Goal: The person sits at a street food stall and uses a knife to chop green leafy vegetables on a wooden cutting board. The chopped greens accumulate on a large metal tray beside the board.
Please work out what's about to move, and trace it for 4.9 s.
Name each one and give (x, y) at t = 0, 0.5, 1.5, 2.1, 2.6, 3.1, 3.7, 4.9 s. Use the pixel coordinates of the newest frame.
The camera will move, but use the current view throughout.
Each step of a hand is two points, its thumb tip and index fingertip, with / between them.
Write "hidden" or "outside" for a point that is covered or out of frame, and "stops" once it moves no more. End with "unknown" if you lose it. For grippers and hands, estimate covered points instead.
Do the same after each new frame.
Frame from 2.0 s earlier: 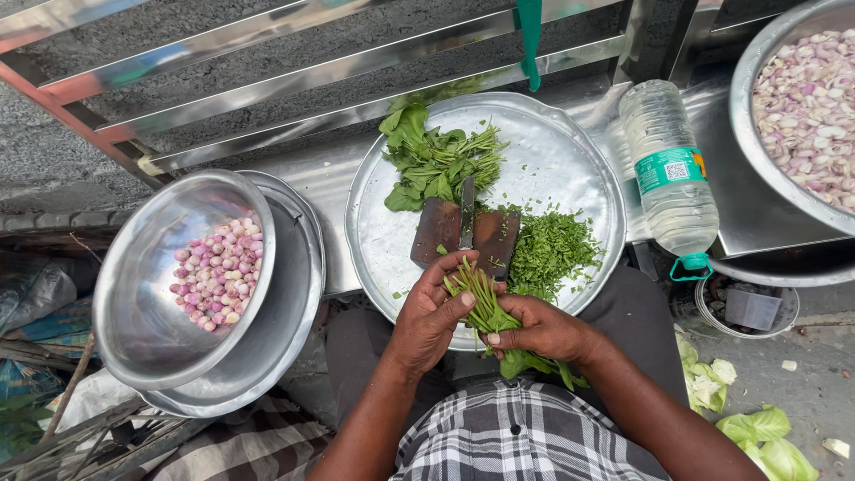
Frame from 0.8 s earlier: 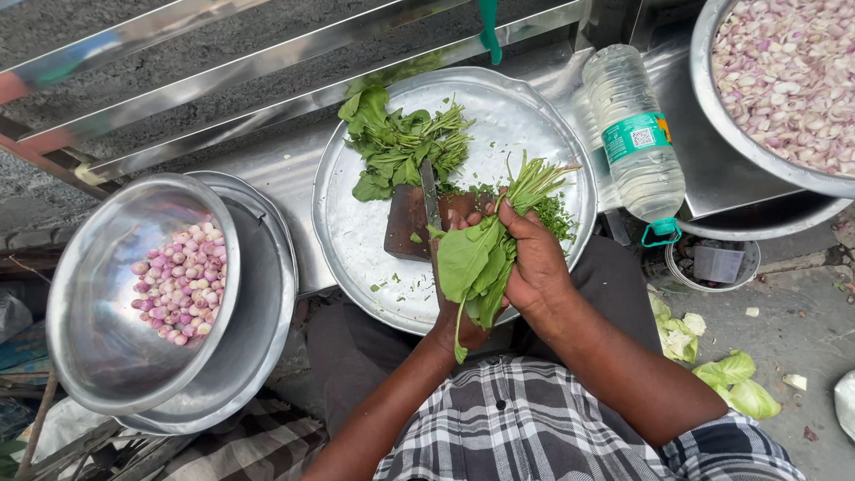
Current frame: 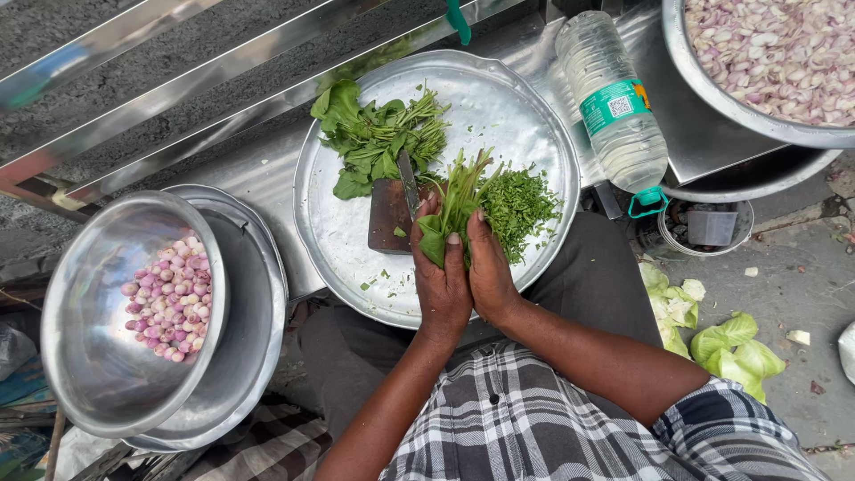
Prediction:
bunch of leafy greens: (452, 216) (434, 227) (416, 241) (436, 234) (428, 222) (422, 227) (427, 228) (426, 234)
wooden-handled knife: (410, 187) (410, 187) (410, 187) (410, 187) (406, 240) (369, 275) (340, 300) (399, 248)
dark wooden cutting board: (417, 219) (417, 219) (417, 219) (417, 219) (410, 236) (417, 229) stops
left hand: (451, 236)/(429, 204) (425, 247)/(442, 229) (452, 260)/(428, 232) (434, 256)/(423, 230) (422, 301)/(408, 287) (369, 340)/(357, 321) (331, 351)/(327, 343) (426, 296)/(429, 300)
right hand: (478, 222)/(449, 211) (445, 234)/(439, 235) (424, 245)/(416, 217) (434, 247)/(435, 236) (443, 229)/(429, 207) (427, 233)/(425, 213) (435, 231)/(427, 214) (438, 241)/(429, 231)

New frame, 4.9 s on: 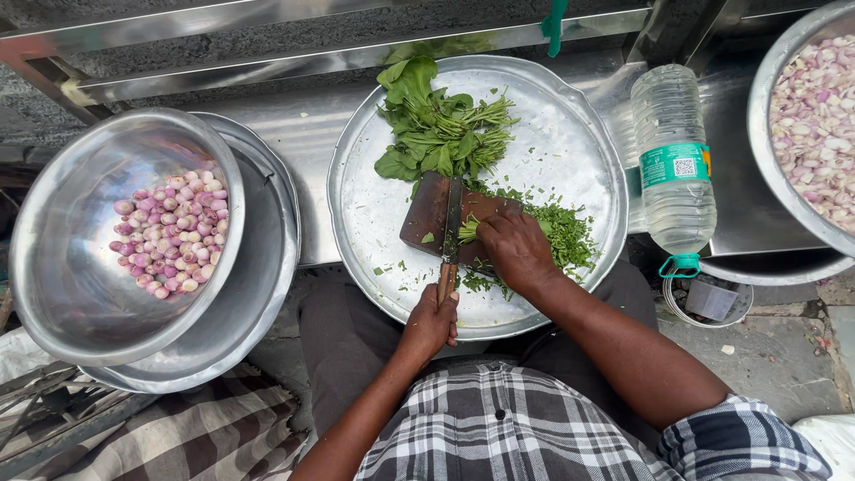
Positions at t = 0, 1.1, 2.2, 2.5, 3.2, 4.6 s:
wooden-handled knife: (452, 240) (461, 245) (464, 241) (468, 246) (472, 244) (487, 242)
left hand: (457, 294)/(455, 298) (454, 302)/(439, 294) (457, 292)/(443, 289) (466, 294)/(446, 281) (459, 295)/(448, 281) (475, 301)/(452, 279)

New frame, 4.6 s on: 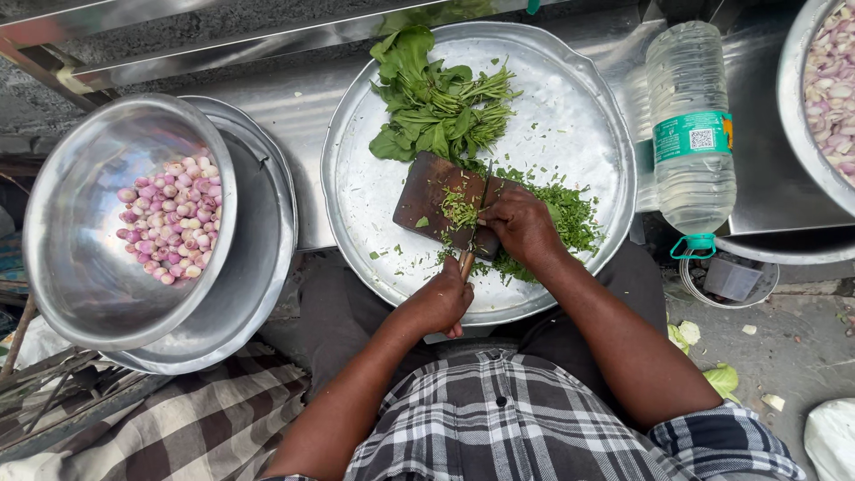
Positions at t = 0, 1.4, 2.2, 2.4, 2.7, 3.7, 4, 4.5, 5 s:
bunch of leafy greens: (474, 214) (476, 222) (458, 223) (460, 224) stops
wooden-handled knife: (476, 230) (464, 226) (450, 230) (448, 228) (456, 226) (464, 230) (466, 232) stops
left hand: (468, 289)/(446, 267) (460, 283)/(447, 272) (449, 284)/(437, 279) (449, 279)/(435, 275) (459, 275)/(442, 261) (464, 283)/(449, 274) (464, 287)/(449, 276) (469, 292)/(445, 269) (475, 290)/(461, 284)
right hand: (488, 226)/(483, 220) (491, 251)/(484, 218) (468, 227)/(466, 214) (471, 224)/(470, 214) (473, 224)/(471, 217) (478, 221)/(475, 215) stops

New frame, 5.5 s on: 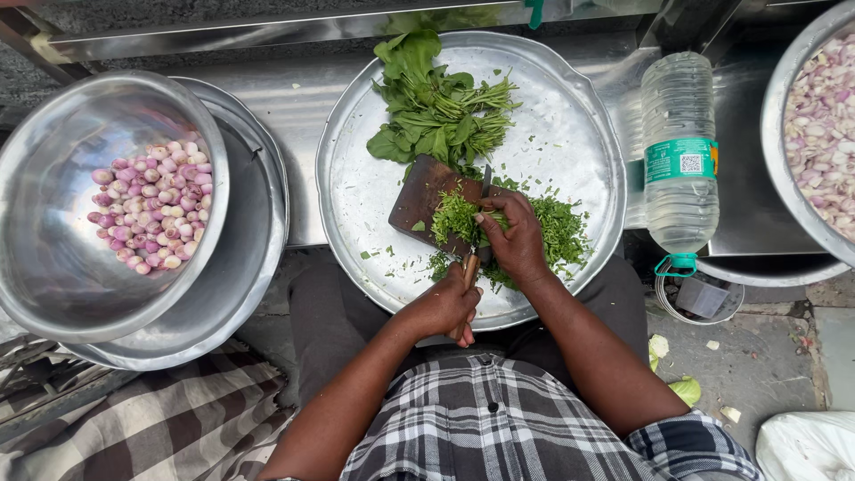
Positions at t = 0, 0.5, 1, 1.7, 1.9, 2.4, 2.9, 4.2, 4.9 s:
bunch of leafy greens: (474, 219) (468, 223) (451, 217) (455, 210) (461, 215) (457, 212) (458, 218) (461, 219) (466, 214)
wooden-handled knife: (478, 231) (458, 228) (444, 225) (450, 150) (467, 146) (440, 134) (451, 212) (460, 239) (468, 236)
left hand: (484, 290)/(470, 279) (455, 285)/(439, 269) (445, 279)/(431, 271) (463, 234)/(445, 211) (463, 231)/(446, 197) (455, 225)/(434, 202) (450, 265)/(434, 259) (451, 296)/(433, 278) (460, 293)/(438, 269)
right hand: (479, 216)/(486, 208) (491, 250)/(485, 206) (462, 235)/(466, 191) (464, 236)/(465, 193) (468, 240)/(465, 199) (472, 233)/(469, 213) (475, 233)/(471, 218) (477, 226)/(477, 217) (481, 228)/(480, 218)

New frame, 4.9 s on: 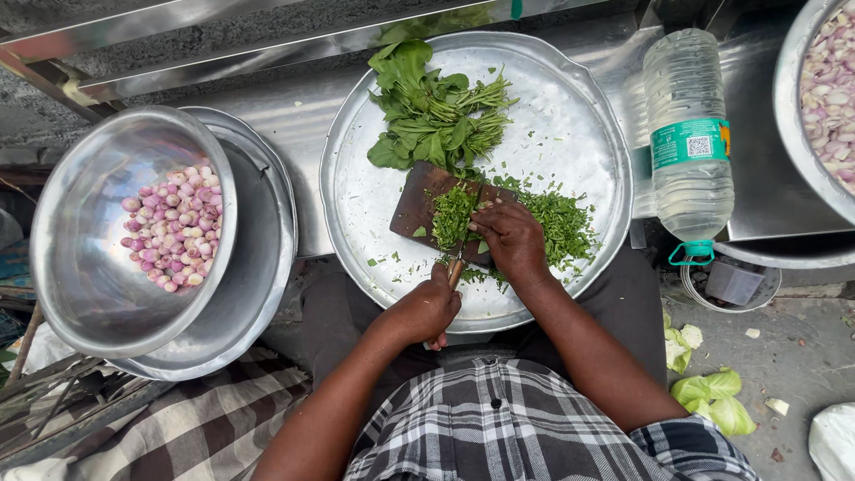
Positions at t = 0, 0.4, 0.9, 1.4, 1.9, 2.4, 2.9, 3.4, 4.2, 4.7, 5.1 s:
wooden-handled knife: (465, 239) (472, 240) (470, 238) (469, 236) (472, 237) (457, 233) (444, 230) (461, 227) (459, 241) (465, 243) (467, 245)
left hand: (458, 296)/(437, 273) (460, 295)/(445, 282) (464, 297)/(443, 275) (466, 295)/(450, 282) (475, 294)/(460, 284) (451, 286)/(438, 272) (442, 281)/(429, 276) (450, 288)/(434, 273) (456, 296)/(438, 287) (461, 299)/(444, 293) (463, 301)/(443, 286)

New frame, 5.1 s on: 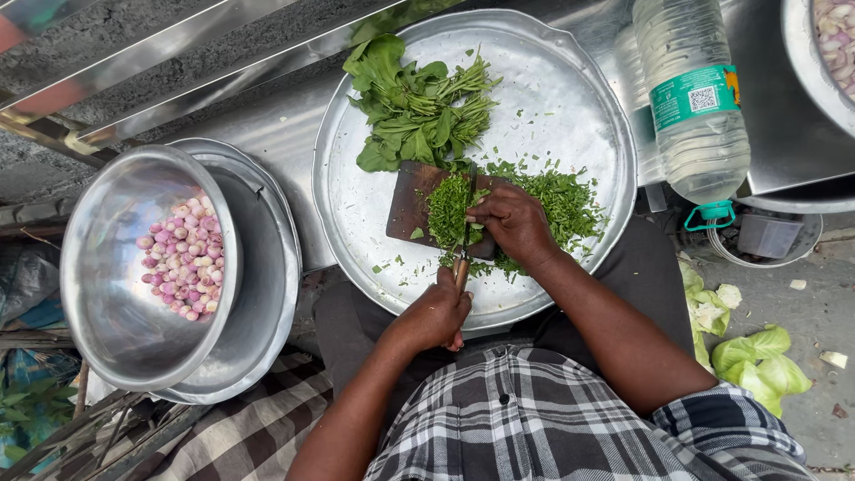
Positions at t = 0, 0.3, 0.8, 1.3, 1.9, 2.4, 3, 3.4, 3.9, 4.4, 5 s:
bunch of leafy greens: (454, 211) (455, 212) (450, 204) (456, 204) (454, 207) (455, 209) (453, 209) (444, 200) (432, 222) (432, 215) (449, 209)
wooden-handled knife: (466, 237) (470, 239) (457, 223) (461, 226) (466, 233) (471, 230) (474, 239) (448, 217) (398, 234) (418, 240) (444, 223)
left hand: (468, 294)/(449, 280) (476, 297)/(458, 289) (458, 281)/(443, 274) (458, 285)/(442, 276) (461, 292)/(445, 283) (471, 287)/(454, 276) (470, 294)/(448, 272) (449, 270)/(435, 258) (410, 290)/(400, 282) (430, 293)/(419, 286) (448, 274)/(430, 267)
right hand: (479, 221)/(473, 214) (479, 223)/(475, 218) (495, 232)/(478, 216) (479, 224)/(473, 217) (488, 225)/(476, 223) (489, 227)/(479, 227) (487, 231)/(482, 225) (478, 224)/(466, 215) (435, 249)/(416, 203) (458, 231)/(444, 205) (470, 235)/(460, 213)

